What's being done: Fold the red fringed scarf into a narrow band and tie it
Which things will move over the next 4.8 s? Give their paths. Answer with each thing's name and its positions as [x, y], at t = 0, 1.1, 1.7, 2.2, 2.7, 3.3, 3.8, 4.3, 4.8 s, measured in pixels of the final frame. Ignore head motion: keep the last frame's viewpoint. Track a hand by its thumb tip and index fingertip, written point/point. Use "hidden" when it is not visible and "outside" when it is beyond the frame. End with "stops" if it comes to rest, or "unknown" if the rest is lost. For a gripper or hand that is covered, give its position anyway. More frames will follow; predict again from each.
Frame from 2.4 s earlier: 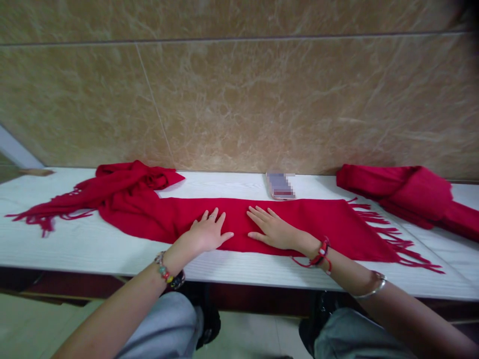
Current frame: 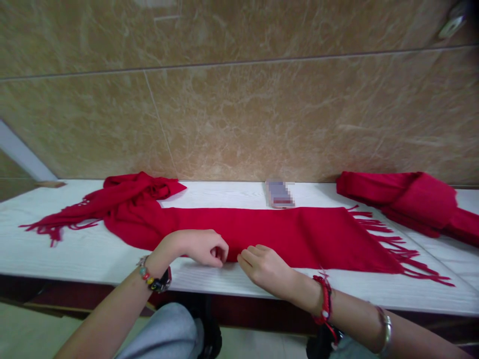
red fringed scarf: [195, 220] [212, 236] [219, 223] [262, 217] [295, 236] [291, 242] [266, 220] [236, 214] [244, 224]
left hand: [217, 265]/[222, 268] [244, 211]/[242, 212] [256, 190]/[257, 186] [305, 172]/[309, 168] [340, 192]/[347, 192] [342, 208]/[352, 201] [316, 253]/[317, 248] [269, 240]/[272, 241] [288, 258]/[291, 253]
right hand: [244, 260]/[245, 268] [246, 254]/[246, 261] [266, 243]/[264, 251] [370, 229]/[364, 239] [410, 246]/[405, 254] [393, 253]/[388, 259] [399, 248]/[389, 255] [321, 245]/[312, 244] [339, 258]/[326, 252]

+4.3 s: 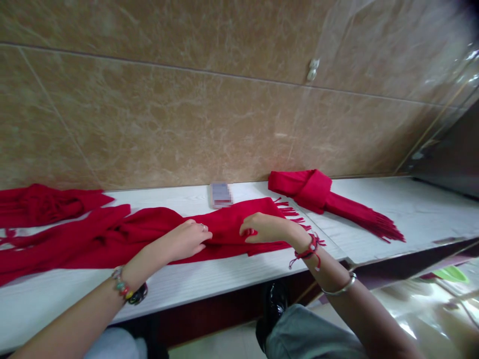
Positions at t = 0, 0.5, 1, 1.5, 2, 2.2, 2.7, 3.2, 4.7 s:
red fringed scarf: [168, 224] [176, 234] [183, 237] [184, 236] [188, 237] [188, 237] [190, 237] [192, 233] [202, 245]
left hand: [205, 244]/[209, 245] [221, 257]/[225, 252] [230, 244]/[235, 245] [234, 241]/[239, 242] [242, 244]/[245, 245] [244, 250]/[245, 252] [251, 247]/[251, 243] [251, 231]/[241, 212] [233, 207]/[236, 205]
right hand: [246, 239]/[240, 239] [257, 247]/[249, 244] [268, 245]/[261, 243] [271, 242]/[270, 246] [280, 241]/[275, 243] [278, 246]/[276, 248] [278, 226]/[272, 217] [259, 216]/[257, 206] [246, 223]/[245, 210]

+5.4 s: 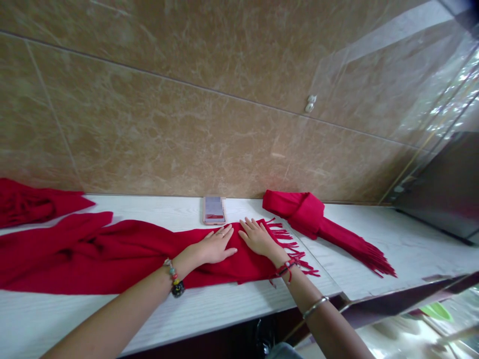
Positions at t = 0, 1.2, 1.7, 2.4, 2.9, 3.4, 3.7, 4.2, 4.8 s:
left hand: [236, 250]/[233, 229] [237, 262]/[235, 240] [245, 256]/[241, 235] [245, 241]/[238, 225] [246, 246]/[241, 227] [249, 254]/[241, 232] [244, 260]/[241, 237] unknown
right hand: [240, 232]/[240, 221] [260, 242]/[262, 231] [257, 246]/[255, 233] [256, 231]/[253, 226] [255, 239]/[253, 226] [255, 249]/[254, 234] [255, 254]/[253, 239] [251, 260]/[250, 242] [243, 255]/[243, 236]

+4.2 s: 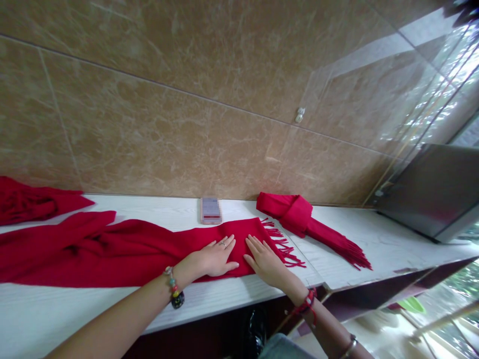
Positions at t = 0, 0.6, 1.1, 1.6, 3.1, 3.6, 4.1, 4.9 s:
red fringed scarf: [171, 247] [171, 247] [160, 264] [151, 263] [146, 266] [140, 265] [137, 267] [133, 267]
right hand: [245, 256]/[244, 240] [238, 251]/[238, 234] [189, 263]/[189, 244] [184, 274]/[172, 269] [175, 274]/[173, 272] [155, 280]/[148, 266] [157, 279]/[149, 267] [158, 276]/[149, 266]

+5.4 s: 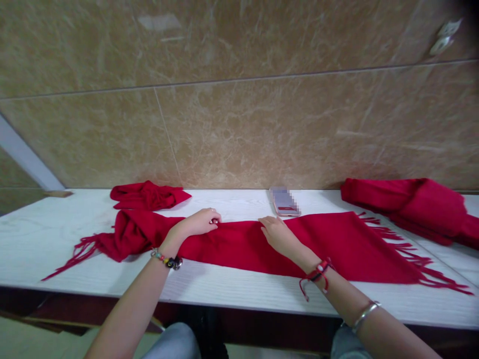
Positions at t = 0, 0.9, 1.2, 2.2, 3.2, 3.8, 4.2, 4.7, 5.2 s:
red fringed scarf: [236, 245] [240, 246] [242, 245] [245, 243] stops
left hand: [215, 226]/[219, 229] [222, 226]/[228, 224] [229, 226]/[232, 222] [236, 224]/[241, 218] [251, 221]/[252, 220] [258, 225]/[260, 222] [260, 221]/[260, 217] [261, 217]/[261, 212] [262, 220]/[267, 216]
right hand: [264, 227]/[257, 222] [271, 226]/[263, 222] [276, 224]/[269, 225] [274, 222]/[270, 223] [269, 256]/[262, 245] stops

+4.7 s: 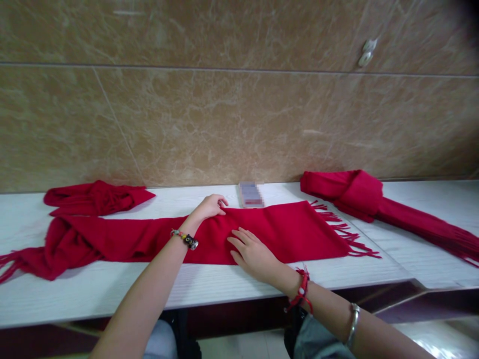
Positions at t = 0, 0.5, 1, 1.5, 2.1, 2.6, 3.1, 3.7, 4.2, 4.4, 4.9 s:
red fringed scarf: [216, 239] [216, 241] [218, 240] [218, 246] [218, 240] [213, 241] [208, 241] [202, 240] [202, 239] [203, 239] [200, 241]
left hand: [227, 214]/[228, 208] [229, 217]/[234, 212] [238, 216]/[240, 214] [243, 217]/[246, 211] [222, 216]/[223, 214] [220, 215]/[214, 217] [212, 219]/[211, 217] [199, 224]/[199, 222] [199, 220]/[197, 218] [194, 219]/[197, 213] [188, 219]/[192, 216]
right hand: [233, 251]/[227, 240] [233, 251]/[226, 240] [232, 252]/[230, 235] [231, 253]/[234, 232] [237, 242]/[245, 221] [238, 244]/[233, 227] [221, 258]/[214, 240] [214, 262]/[205, 249] stops

